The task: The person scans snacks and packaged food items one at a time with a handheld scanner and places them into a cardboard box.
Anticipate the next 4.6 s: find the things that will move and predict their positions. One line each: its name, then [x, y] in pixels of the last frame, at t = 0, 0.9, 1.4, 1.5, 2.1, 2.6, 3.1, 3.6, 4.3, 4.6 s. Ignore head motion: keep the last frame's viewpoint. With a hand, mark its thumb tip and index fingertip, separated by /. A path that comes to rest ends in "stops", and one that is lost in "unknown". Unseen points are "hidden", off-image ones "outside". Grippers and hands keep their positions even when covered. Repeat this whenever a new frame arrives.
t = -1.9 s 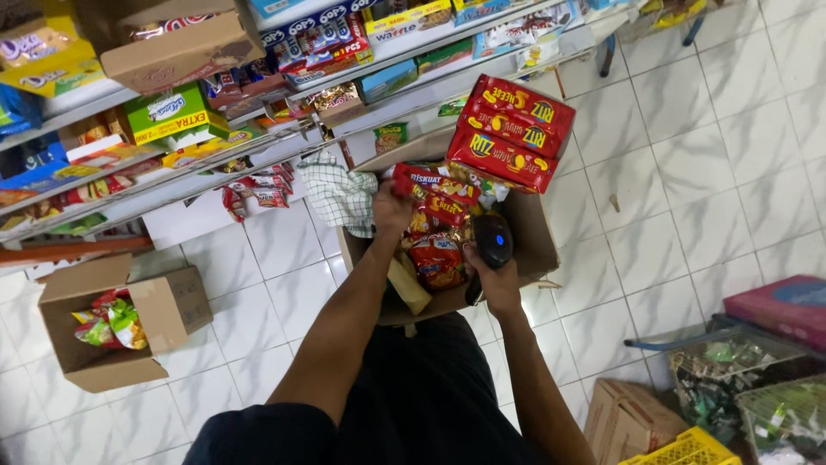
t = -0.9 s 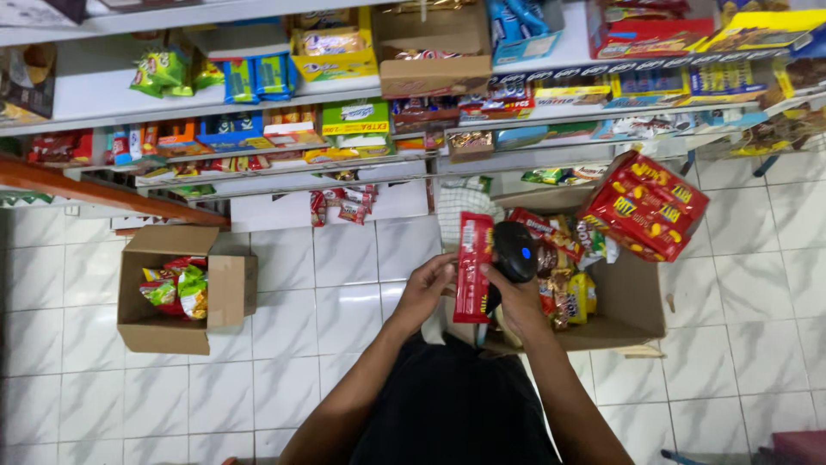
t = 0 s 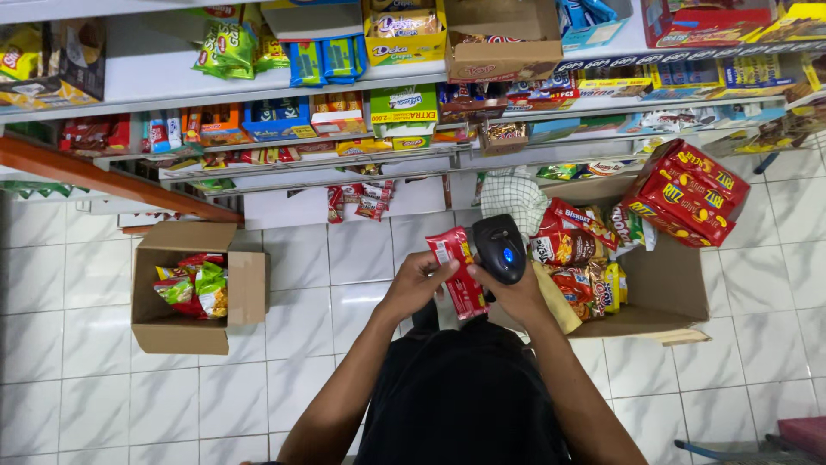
black handheld barcode scanner: [498, 249] [446, 277] [401, 298] [402, 298] [545, 274] [676, 279] [751, 266] [768, 211] [758, 227] [663, 257]
red Ritz cheese cracker pack: [457, 273] [396, 205] [399, 211] [401, 212] [503, 252] [617, 268] [654, 246] [674, 193] [688, 191] [688, 191]
left hand: [455, 263]/[459, 268] [348, 213]/[371, 185] [340, 227]/[374, 197] [344, 227]/[375, 197] [485, 280]/[511, 254] [627, 267]/[668, 256] [661, 212]/[655, 200] [669, 179]/[671, 170] [650, 199]/[656, 185] [577, 232]/[579, 221]
right hand: [472, 270]/[480, 255] [422, 301]/[426, 291] [377, 325]/[378, 319] [376, 325]/[377, 319] [533, 279]/[521, 269] [656, 283]/[651, 271] [718, 273]/[727, 261] [737, 213]/[745, 211] [727, 238]/[757, 219] [650, 269]/[663, 252]

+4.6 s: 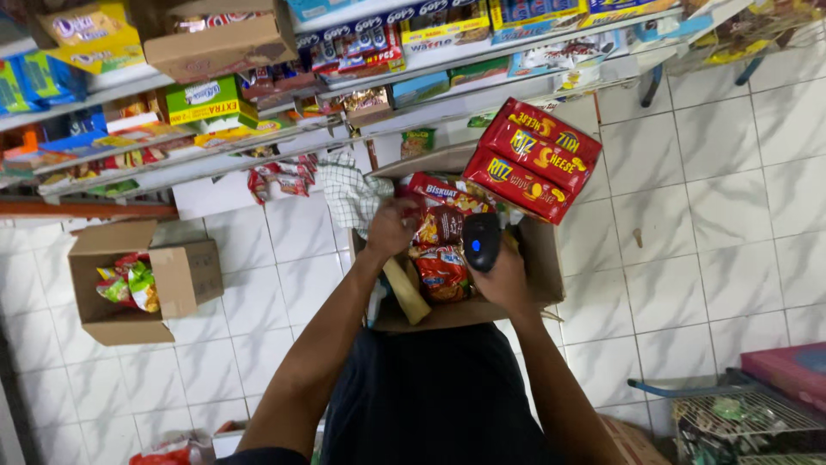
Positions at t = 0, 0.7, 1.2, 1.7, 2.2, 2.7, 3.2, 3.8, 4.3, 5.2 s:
black handheld barcode scanner: [481, 242] [483, 251] [416, 227] [334, 267] [322, 300] [354, 292] [433, 261] [609, 224] [621, 215] [538, 204]
red Ritz cheese cracker pack: [541, 151] [541, 151] [541, 151] [541, 151] [541, 151] [541, 151] [541, 151] [541, 151] [539, 150] [452, 202]
red Biskuat biscuit pack: [445, 195] [446, 201] [395, 247] [306, 272] [296, 267] [324, 263] [382, 251] [516, 181] [527, 177] [454, 235]
stack of red Ritz packs: [533, 161] [533, 161] [533, 161] [533, 161] [533, 161] [533, 161] [533, 161] [533, 161] [533, 159] [451, 209]
left hand: [412, 214]/[415, 200] [423, 200]/[424, 192] [353, 333]/[354, 330] [293, 270]/[307, 264] [289, 268]/[304, 259] [323, 277]/[332, 258] [349, 273]/[362, 244] [423, 207]/[421, 159] [472, 162]/[458, 138] [394, 229]/[385, 193]
right hand: [468, 257]/[482, 236] [466, 266]/[478, 253] [392, 252]/[405, 235] [313, 297]/[318, 274] [311, 334]/[326, 299] [344, 328]/[354, 291] [404, 281]/[411, 261] [565, 222]/[583, 220] [588, 203]/[592, 207] [506, 224]/[525, 194]

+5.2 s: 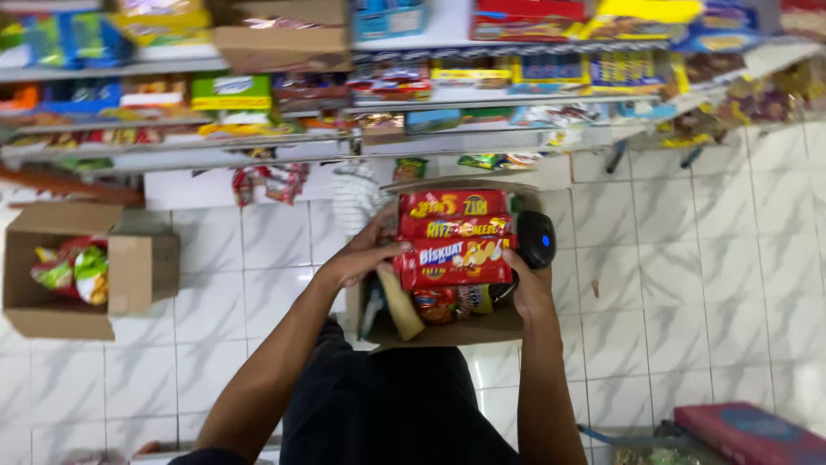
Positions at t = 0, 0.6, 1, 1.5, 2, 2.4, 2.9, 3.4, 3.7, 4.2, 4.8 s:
black handheld barcode scanner: [534, 240] [243, 211] [124, 192] outside outside outside outside outside outside outside outside
red Ritz cheese cracker pack: [454, 229] [170, 263] outside outside outside outside outside outside outside outside outside
red Biskuat biscuit pack: [454, 258] [174, 296] outside outside outside outside outside outside outside outside outside
stack of red Ritz packs: [453, 235] [197, 268] [40, 244] outside outside outside outside outside outside outside outside
left hand: [406, 243]/[397, 210] [79, 313]/[74, 275] outside outside outside outside outside outside outside outside outside
right hand: [505, 254]/[522, 231] [229, 236]/[238, 208] [95, 205]/[113, 192] outside outside outside outside outside outside outside outside

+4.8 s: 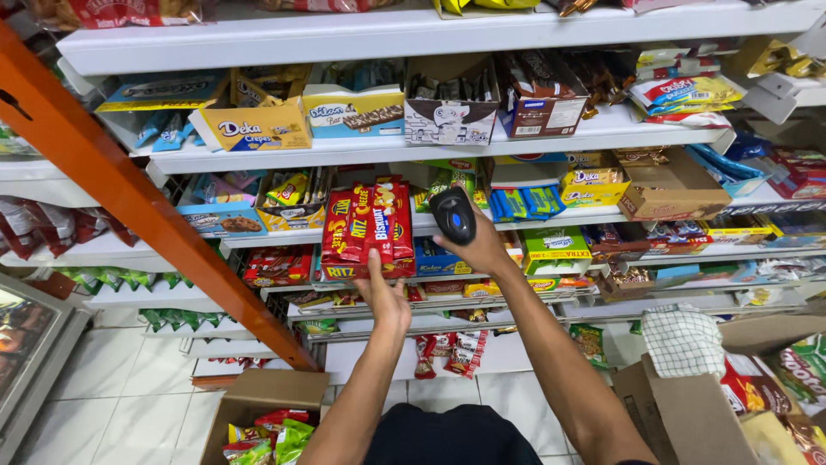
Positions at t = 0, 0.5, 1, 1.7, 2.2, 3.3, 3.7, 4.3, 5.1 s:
black handheld barcode scanner: [453, 216] [473, 197] [472, 197] [451, 210] [402, 226] [416, 234] [421, 236] [399, 228] [750, 434]
red Ritz cheese cracker pack: [360, 217] [358, 222] [365, 225] [363, 233] [355, 232] [352, 221] [354, 197] [378, 199] hidden
red Biskuat biscuit pack: [386, 221] [385, 224] [394, 226] [396, 235] [380, 234] [378, 222] [378, 198] [396, 190] hidden
stack of red Ritz packs: [368, 231] [365, 235] [374, 239] [370, 245] [363, 243] [359, 229] [361, 205] [370, 196] [370, 196]
left hand: [375, 254]/[359, 252] [365, 261]/[359, 258] [386, 267]/[373, 265] [380, 276]/[363, 275] [355, 276]/[342, 270] [349, 272]/[325, 259] [348, 240]/[328, 232] [347, 226]/[342, 224] [686, 419]/[687, 417]
right hand: [437, 238]/[454, 195] [450, 215]/[485, 176] [446, 212]/[473, 180] [429, 230]/[438, 217] [385, 252]/[399, 229] [393, 250]/[404, 247] [391, 243]/[403, 245] [380, 249]/[393, 247] [687, 428]/[689, 419]

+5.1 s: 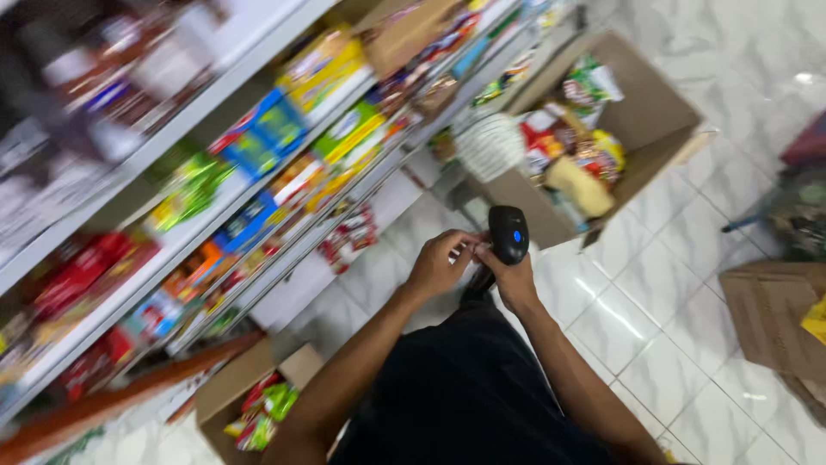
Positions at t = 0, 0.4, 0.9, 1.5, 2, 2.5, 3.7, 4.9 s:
black handheld barcode scanner: [508, 235] [675, 182] [692, 181] [686, 144] [619, 133] [609, 136] [617, 126] hidden
yellow cleaning cloth: [580, 187] [580, 187] [596, 182] [618, 161] [554, 170] [543, 168] [669, 154] [636, 113]
teal spray bottle: [567, 212] [567, 212] [567, 212] [567, 212] [567, 212] [567, 212] [577, 208] [574, 174]
left hand: [474, 246]/[477, 240] [598, 172]/[596, 164] [592, 159]/[576, 162] [608, 137]/[606, 141] [523, 151]/[525, 156] [506, 156]/[518, 154] [580, 196]/[585, 179] [598, 125]/[590, 115]
right hand: [479, 250]/[481, 237] [643, 191]/[634, 189] [658, 196]/[651, 195] [642, 170]/[645, 165] [601, 163]/[607, 146] [591, 161]/[610, 126] [688, 136]/[674, 135] [651, 103]/[642, 99]

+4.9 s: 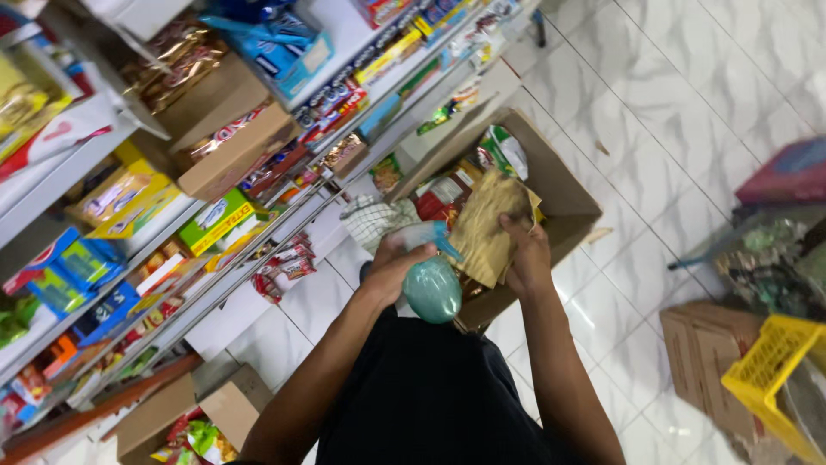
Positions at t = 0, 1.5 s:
yellow cleaning cloth: [490, 226] [452, 227]
teal spray bottle: [430, 280] [384, 303]
left hand: [436, 248]/[439, 227] [428, 246]/[414, 255]
right hand: [504, 219]/[501, 209] [465, 208]/[452, 209]

